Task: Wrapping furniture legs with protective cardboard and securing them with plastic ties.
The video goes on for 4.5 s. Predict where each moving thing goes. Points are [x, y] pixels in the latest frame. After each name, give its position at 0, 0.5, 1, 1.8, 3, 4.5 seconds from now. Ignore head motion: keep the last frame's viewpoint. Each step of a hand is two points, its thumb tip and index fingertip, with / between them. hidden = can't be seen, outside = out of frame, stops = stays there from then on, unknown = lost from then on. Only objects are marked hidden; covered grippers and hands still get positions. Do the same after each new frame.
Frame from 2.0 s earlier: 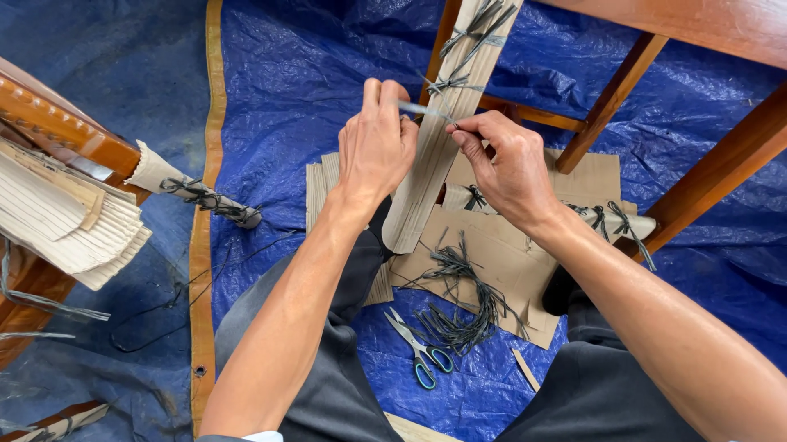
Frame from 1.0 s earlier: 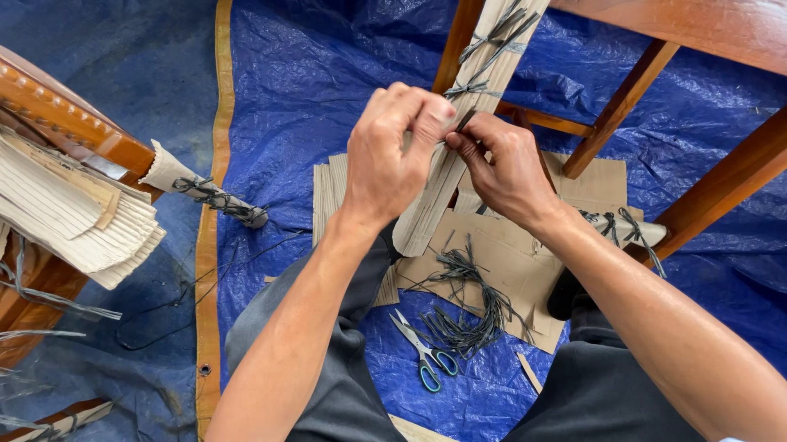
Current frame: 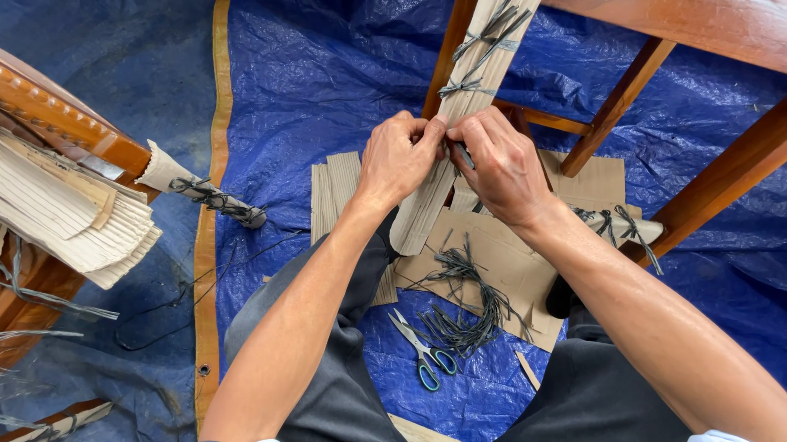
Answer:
left hand: [443, 118]/[431, 146] [442, 115]/[451, 128] [402, 83]/[412, 92] [456, 125]/[444, 127] [443, 136]/[433, 133] [439, 118]/[449, 104]
right hand: [453, 148]/[458, 135] [454, 143]/[463, 135] [480, 152]/[489, 152] [460, 123]/[472, 115] [447, 132]/[447, 121] [458, 123]/[461, 117]

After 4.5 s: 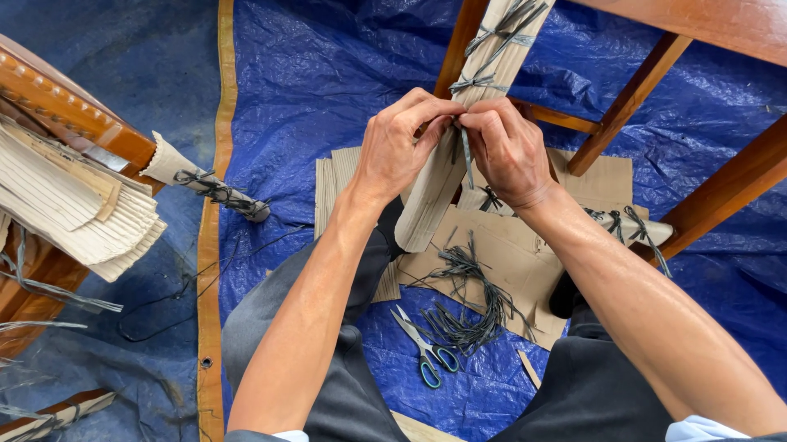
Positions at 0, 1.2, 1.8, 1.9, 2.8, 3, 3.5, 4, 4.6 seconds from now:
gray plastic tie: [459, 126] [460, 128] [516, 128] stops
bundle of gray plastic ties: [482, 298] [482, 298] [482, 298] [482, 298] [482, 298] [482, 298] [466, 285] [451, 283] [442, 279]
gray plastic tie: hidden hidden hidden hidden hidden hidden [477, 326] [480, 314] [436, 323]
left hand: [447, 118]/[458, 104] [433, 110]/[433, 107] [407, 178]/[405, 159] [401, 212]/[396, 201] [451, 279]/[453, 268] [480, 289]/[481, 281] [511, 310]/[516, 303] [461, 291]/[467, 291] [396, 293]/[402, 289]
right hand: [466, 124]/[469, 118] [474, 138]/[481, 134] [563, 201]/[571, 178] [579, 252]/[579, 230] [593, 292]/[600, 277] [567, 289]/[568, 279] [490, 305]/[483, 256] [470, 293]/[465, 285] [472, 302]/[467, 298]

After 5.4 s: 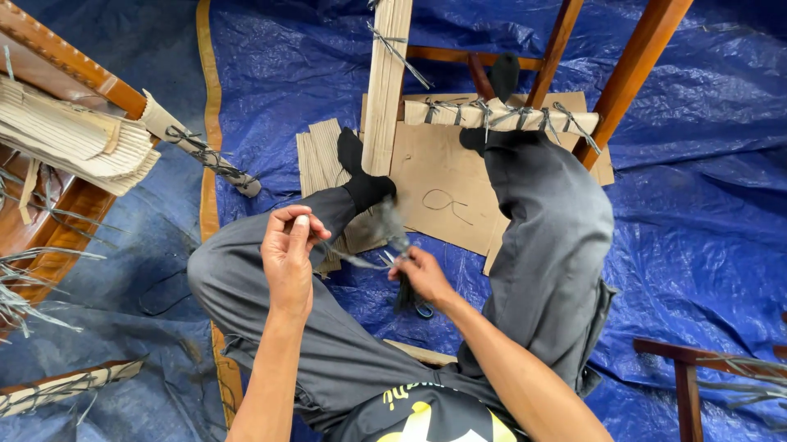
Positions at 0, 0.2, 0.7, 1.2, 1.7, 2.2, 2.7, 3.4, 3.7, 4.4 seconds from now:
bundle of gray plastic ties: [398, 248] [431, 227] [445, 206] [435, 198] [447, 190] [429, 207] stops
gray plastic tie: [344, 255] [369, 246] [414, 233] [415, 232] [427, 283] [425, 236] [452, 117] [356, 24] [355, 46] [353, 78]
left hand: [304, 218]/[309, 213] [323, 210]/[326, 206] [399, 241]/[395, 229] [411, 242]/[409, 245] [410, 286]/[410, 287] [429, 237]/[423, 242] [366, 170]/[366, 178] [375, 37]/[395, 46] [336, 40]/[355, 43] [359, 83]/[367, 52]
right hand: [396, 262]/[394, 266] [429, 242]/[423, 242] [441, 202]/[437, 214] [428, 186]/[426, 199] [439, 185]/[437, 198] [432, 228]/[426, 234] [542, 61]/[529, 72] [420, 66]/[416, 64] [427, 66]/[436, 73] [368, 80]/[374, 90]

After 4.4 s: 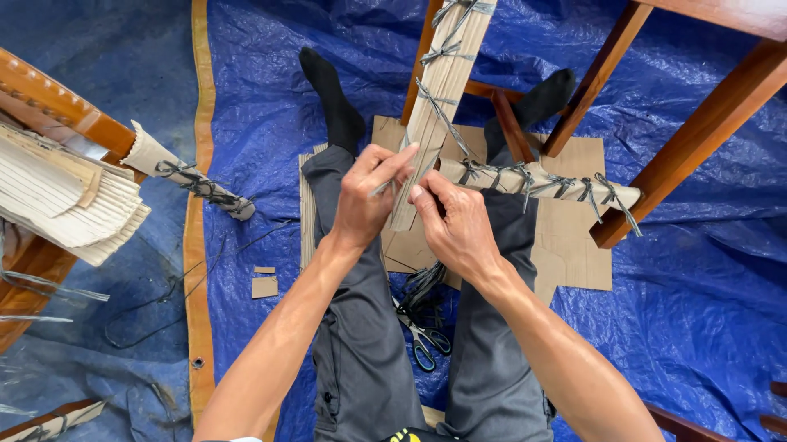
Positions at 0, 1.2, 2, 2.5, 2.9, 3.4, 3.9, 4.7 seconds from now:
gray plastic tie: [393, 176] [430, 158] [424, 171] [424, 144] [436, 147] [408, 139] [395, 151] [423, 149]
left hand: [396, 173]/[415, 148] [438, 155]/[430, 137] [408, 133]/[420, 146] [380, 110]/[390, 119] [427, 150]/[426, 135] [400, 139]/[401, 132] [424, 153]/[420, 142] [414, 149]/[414, 138]
right hand: [415, 188]/[418, 195] [424, 157]/[421, 146] [419, 158]/[418, 147] [448, 164]/[453, 166] [430, 135]/[434, 133] [421, 143]/[422, 138] [420, 150]/[415, 137] [427, 150]/[423, 137]

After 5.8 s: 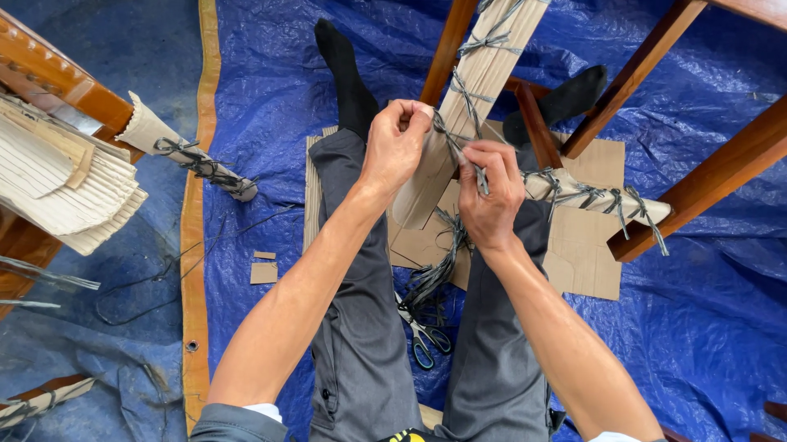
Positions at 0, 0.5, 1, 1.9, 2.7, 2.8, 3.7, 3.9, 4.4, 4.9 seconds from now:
bundle of gray plastic ties: [440, 264] [455, 248] [448, 257] [451, 266] [464, 266] [466, 266] [459, 266] [453, 267] [469, 305] [469, 305]
gray plastic tie: hidden hidden hidden hidden [424, 244] [425, 244] [417, 242] [393, 232] [394, 219] [432, 224]
left hand: [429, 109]/[431, 115] [393, 200]/[391, 194] [426, 263]/[426, 257] [424, 241]/[426, 238] [420, 243]/[424, 233] [421, 243]/[423, 234] [385, 222]/[394, 222] [351, 207]/[360, 207] [387, 225]/[396, 232] [381, 188]/[385, 181]
right hand: [461, 156]/[468, 154] [451, 259]/[455, 248] [444, 255]/[443, 252] [451, 268]/[446, 264] [455, 265]/[451, 269] [457, 263]/[453, 267] [451, 264]/[446, 268] [445, 268]/[443, 270] [457, 268]/[470, 245] [484, 235]/[471, 239]

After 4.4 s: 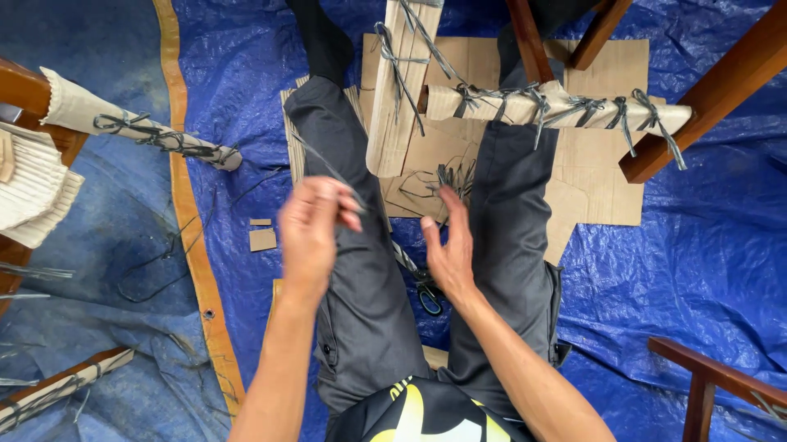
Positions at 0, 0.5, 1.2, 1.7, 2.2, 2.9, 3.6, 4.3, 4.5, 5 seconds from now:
gray plastic tie: [334, 176] [400, 174] [353, 65] [393, 133] [377, 131] [366, 129] [386, 130] [392, 121] [387, 117] [385, 121]
left hand: [326, 184]/[341, 190] [330, 142]/[337, 133] [358, 65]/[376, 59] [371, 134]/[368, 123] [376, 143]/[365, 133] [351, 111]/[363, 101] [379, 112]/[383, 129] [363, 88]/[375, 104] [361, 102]/[369, 104] [382, 125]/[382, 111]
right hand: [429, 219]/[442, 192] [464, 177]/[451, 183] [435, 120]/[429, 125] [435, 137]/[443, 139] [384, 138]/[393, 132] [375, 131]/[372, 122] [384, 137]/[385, 127] [410, 142]/[417, 148] [403, 141]/[412, 144] [392, 127]/[391, 111]

